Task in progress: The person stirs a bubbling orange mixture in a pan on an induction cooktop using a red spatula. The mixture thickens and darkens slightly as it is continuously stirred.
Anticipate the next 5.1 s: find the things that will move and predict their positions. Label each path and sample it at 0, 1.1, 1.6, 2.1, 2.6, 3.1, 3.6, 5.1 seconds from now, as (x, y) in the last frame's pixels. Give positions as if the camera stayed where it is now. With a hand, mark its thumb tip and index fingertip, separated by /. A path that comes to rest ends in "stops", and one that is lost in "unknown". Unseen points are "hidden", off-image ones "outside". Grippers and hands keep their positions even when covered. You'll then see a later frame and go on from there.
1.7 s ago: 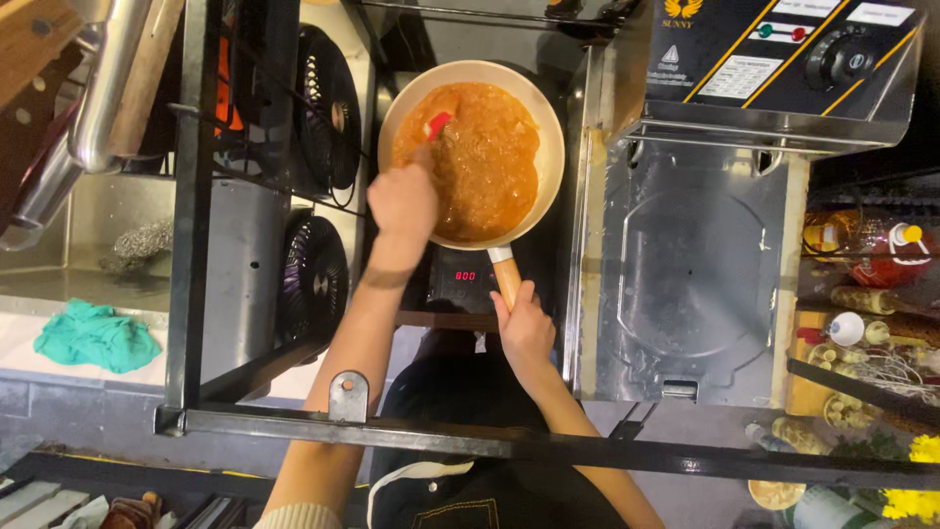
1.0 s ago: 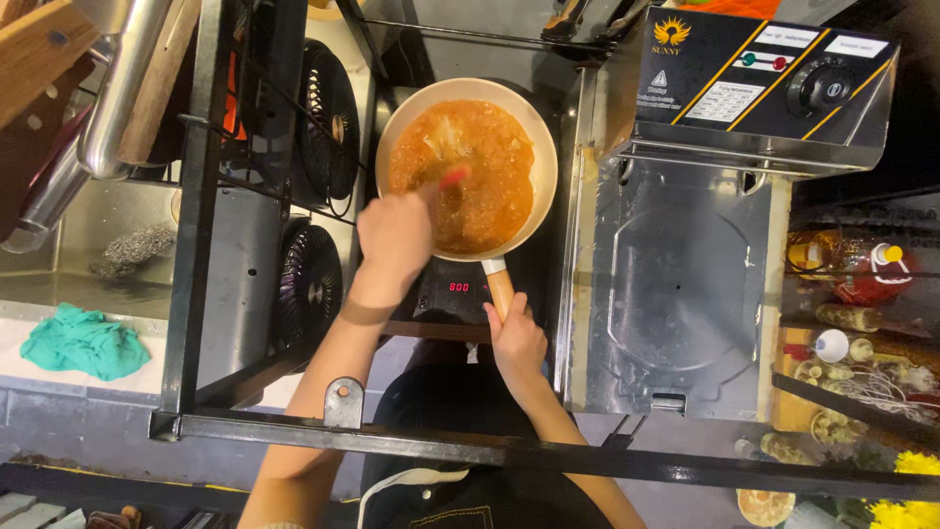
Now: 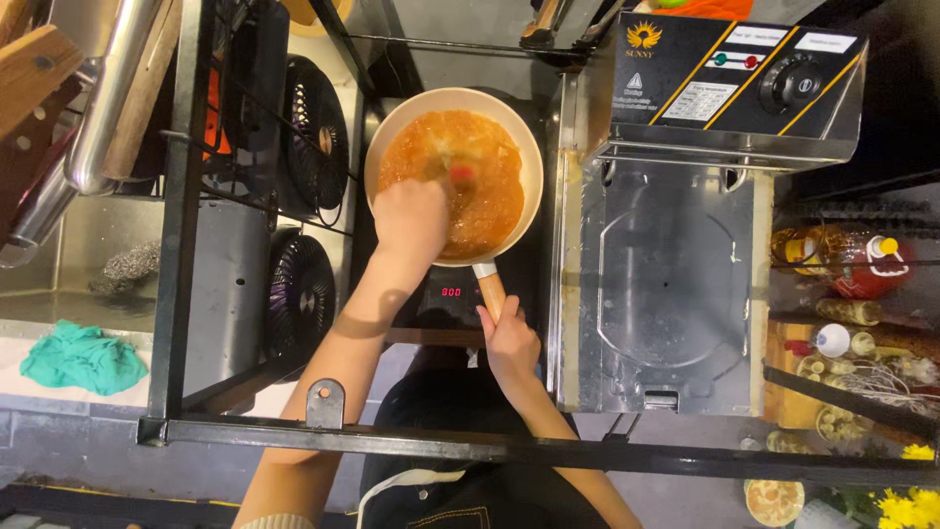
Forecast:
red silicone spatula: (457, 175) (422, 124) (456, 107) (486, 150) (448, 119) (444, 178) (460, 195) (385, 214)
left hand: (434, 204)/(436, 207) (395, 144)/(398, 143) (434, 108)/(434, 100) (455, 145)/(463, 142) (427, 125)/(409, 131) (417, 188)/(405, 195) (427, 216)/(428, 218) (379, 183)/(374, 182)

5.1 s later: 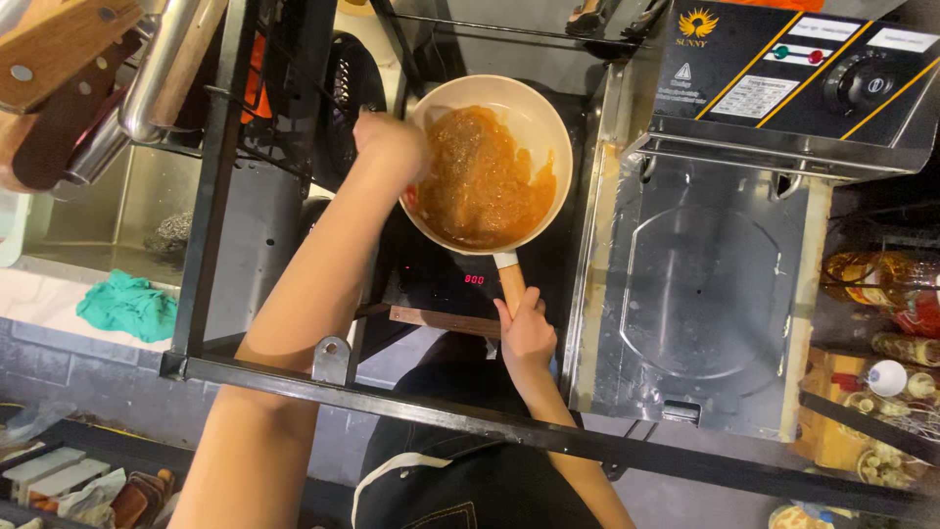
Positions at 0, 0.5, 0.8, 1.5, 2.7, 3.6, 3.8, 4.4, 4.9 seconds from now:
red silicone spatula: (411, 194) (473, 201) (473, 171) (477, 180) (507, 211) (464, 205) (466, 206) (467, 207) (445, 177)
left hand: (407, 162)/(404, 161) (450, 195)/(451, 193) (437, 187)/(440, 188) (452, 210)/(463, 190) (481, 240)/(492, 223) (435, 252)/(434, 252) (439, 254)/(437, 253) (440, 252)/(440, 251) (418, 206)/(412, 198)

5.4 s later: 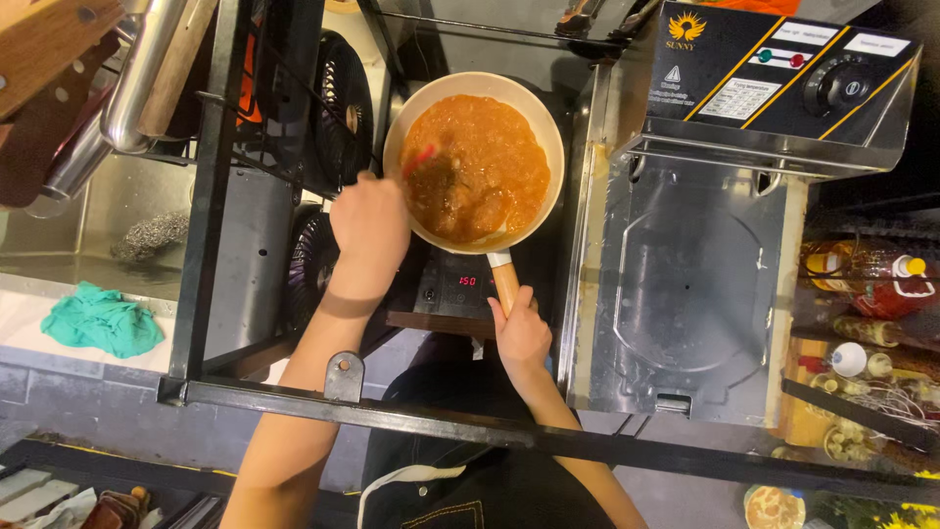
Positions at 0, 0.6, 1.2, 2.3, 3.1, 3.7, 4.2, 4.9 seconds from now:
red silicone spatula: (419, 160) (427, 140) hidden (500, 192) (464, 187) (470, 187) (468, 188) (463, 202)
left hand: (383, 198)/(382, 202) (403, 163)/(401, 166) (405, 174)/(395, 174) (487, 205)/(496, 210) (452, 228)/(452, 209) (455, 218)/(458, 204) (458, 222)/(460, 209) (420, 264)/(433, 226)

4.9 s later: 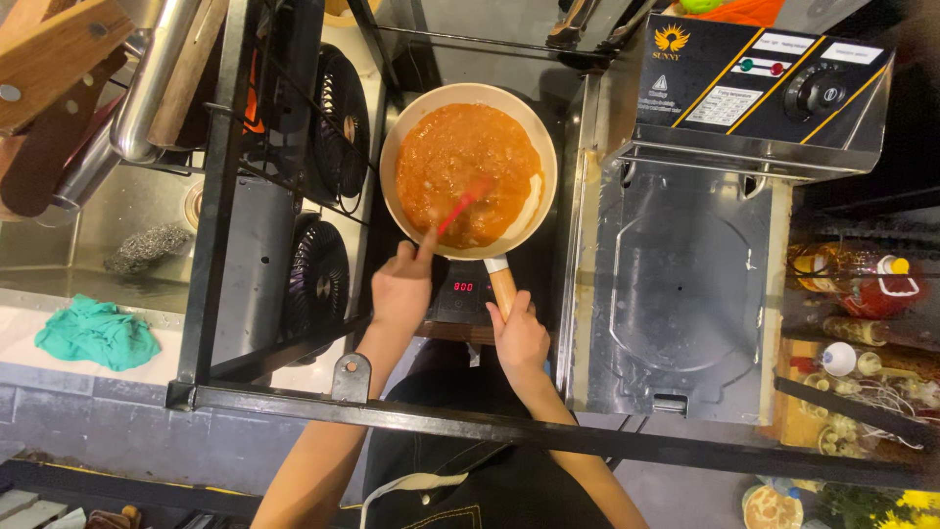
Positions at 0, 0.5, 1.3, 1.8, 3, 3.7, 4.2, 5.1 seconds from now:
red silicone spatula: (458, 207) (464, 208) (455, 199) (444, 199) (458, 194) (470, 181) (456, 197) (456, 189)
left hand: (417, 268)/(429, 231) (443, 264)/(450, 229) (440, 236)/(437, 213) (421, 239)/(424, 213) (427, 257)/(437, 222) (451, 232)/(454, 209) (444, 234)/(446, 204) (416, 249)/(428, 212)

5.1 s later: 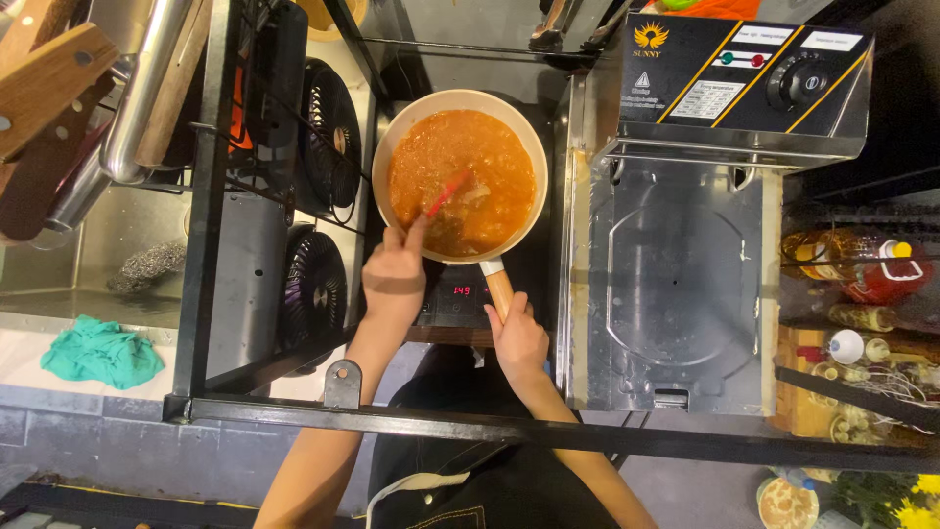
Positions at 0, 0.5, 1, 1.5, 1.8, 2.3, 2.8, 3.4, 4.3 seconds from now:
red silicone spatula: (445, 194) (460, 208) (437, 179) (453, 188) (456, 199) (445, 191) (449, 190) (456, 183) (438, 192)
left hand: (409, 256)/(419, 218) (438, 255)/(440, 211) (421, 223)/(423, 198) (430, 243)/(432, 206) (446, 248)/(440, 218) (455, 235)/(451, 223) (417, 221)/(423, 207) (438, 243)/(440, 207) (407, 231)/(409, 210)

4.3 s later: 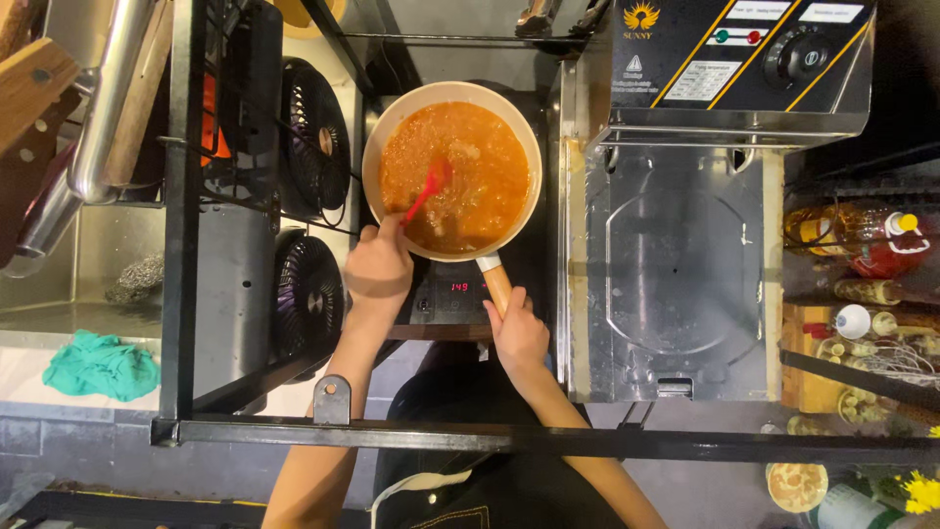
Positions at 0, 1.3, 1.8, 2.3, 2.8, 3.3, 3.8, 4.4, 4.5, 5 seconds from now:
red silicone spatula: (427, 191) (437, 190) (427, 198) (426, 198) (429, 203) (433, 213) (420, 190) (426, 197) stops
left hand: (398, 232)/(399, 210) (418, 215)/(418, 204) (399, 233)/(398, 235) (396, 237)/(398, 241) (406, 246)/(396, 259) (409, 253)/(400, 264) (408, 251)/(403, 237) (415, 253)/(413, 242) stops

